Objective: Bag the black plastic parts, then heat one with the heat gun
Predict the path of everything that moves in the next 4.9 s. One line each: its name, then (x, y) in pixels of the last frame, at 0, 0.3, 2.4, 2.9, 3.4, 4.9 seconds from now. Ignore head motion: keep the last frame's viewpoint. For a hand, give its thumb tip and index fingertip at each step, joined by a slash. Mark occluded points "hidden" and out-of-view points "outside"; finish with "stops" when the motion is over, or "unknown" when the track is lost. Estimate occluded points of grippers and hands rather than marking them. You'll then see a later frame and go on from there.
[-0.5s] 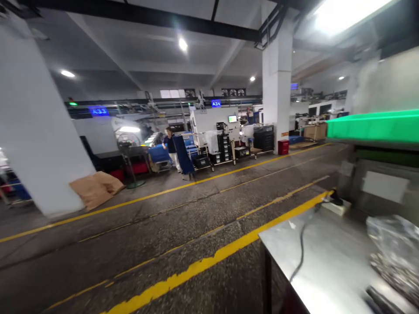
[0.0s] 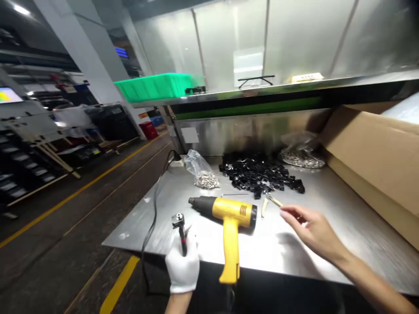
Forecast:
red and black pliers: (183, 237) (185, 232) (184, 228) stops
small black plastic part: (177, 220) (181, 214) (180, 211) (179, 213) (178, 215) (188, 215)
pile of black plastic parts: (259, 175) (259, 175) (256, 171) (251, 169) (252, 169) (260, 171)
left hand: (191, 234)/(188, 228) (195, 229)/(192, 226) (193, 225)/(194, 228) unknown
right hand: (282, 218)/(278, 213) (252, 254)/(251, 253) (258, 200)/(254, 182) (243, 179)/(251, 161) (276, 186)/(290, 168) unknown

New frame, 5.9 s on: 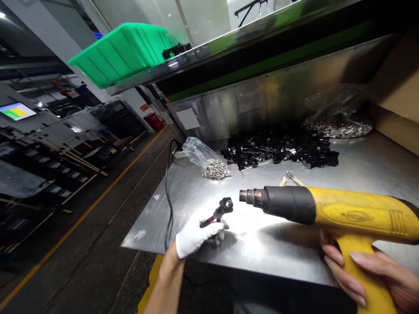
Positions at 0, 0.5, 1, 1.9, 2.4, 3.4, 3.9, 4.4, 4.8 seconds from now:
red and black pliers: (214, 217) (214, 219) (218, 222) (218, 223) (219, 222) (220, 222) (220, 222) (225, 218) (228, 221)
small black plastic part: (226, 205) (226, 206) (230, 212) (232, 213) (232, 213) (233, 213) (234, 211) (227, 200) (230, 205)
left hand: (223, 225)/(226, 228) (225, 234)/(228, 236) (225, 243)/(229, 243) (220, 245)/(227, 246) (221, 246)/(226, 246) (221, 246)/(227, 246) (223, 244)/(227, 246) (229, 221)/(225, 222) (229, 225)/(221, 220)
right hand: (353, 251)/(329, 252) (353, 255)/(326, 256) (353, 257)/(327, 258) (356, 260)/(331, 256) stops

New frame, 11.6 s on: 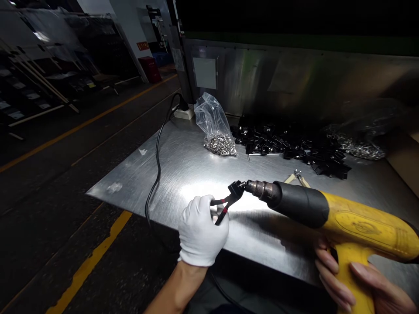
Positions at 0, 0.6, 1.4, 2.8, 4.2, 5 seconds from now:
right hand: (354, 265)/(327, 248) (354, 265)/(327, 249) (353, 266)/(327, 248) (354, 260)/(327, 246) (372, 259)/(332, 247) (370, 260)/(331, 247)

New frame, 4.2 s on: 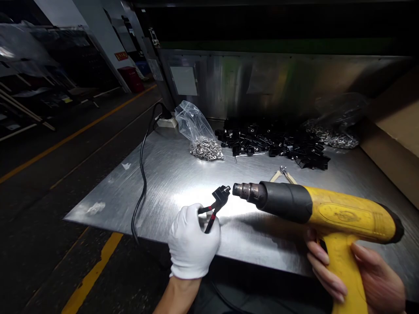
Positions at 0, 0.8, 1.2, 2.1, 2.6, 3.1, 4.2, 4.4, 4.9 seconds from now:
yellow heat gun: (338, 215) (337, 216) (336, 215) (346, 221) (352, 224) stops
red and black pliers: (213, 211) (213, 211) (213, 212) (198, 226) (198, 223) (203, 224) stops
small black plastic part: (221, 194) (221, 194) (221, 195) (213, 215) (214, 212) (219, 213) stops
left hand: (208, 215)/(204, 210) (208, 215)/(204, 210) (208, 215)/(204, 211) (202, 245)/(213, 253) (194, 238)/(204, 258) (197, 249)/(205, 261) stops

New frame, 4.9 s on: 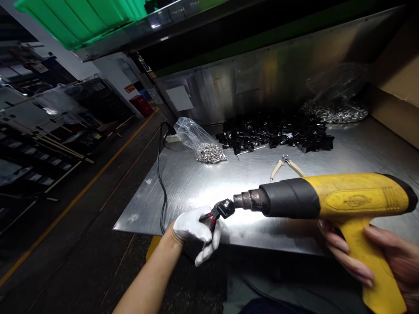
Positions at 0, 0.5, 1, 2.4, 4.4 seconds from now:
yellow heat gun: (350, 198) (350, 198) (351, 198) (348, 197) (274, 207)
red and black pliers: (212, 217) (212, 218) (212, 217) (212, 219) (171, 207)
small black plastic part: (226, 208) (227, 208) (226, 208) (227, 209) (171, 187)
left hand: (208, 237)/(217, 245) (208, 239)/(217, 247) (209, 238)/(218, 247) (210, 240)/(217, 249) (185, 207)/(189, 214)
right hand: (362, 231)/(327, 226) (362, 230)/(326, 226) (363, 230)/(327, 227) (362, 228)/(326, 226) (299, 233)/(292, 202)

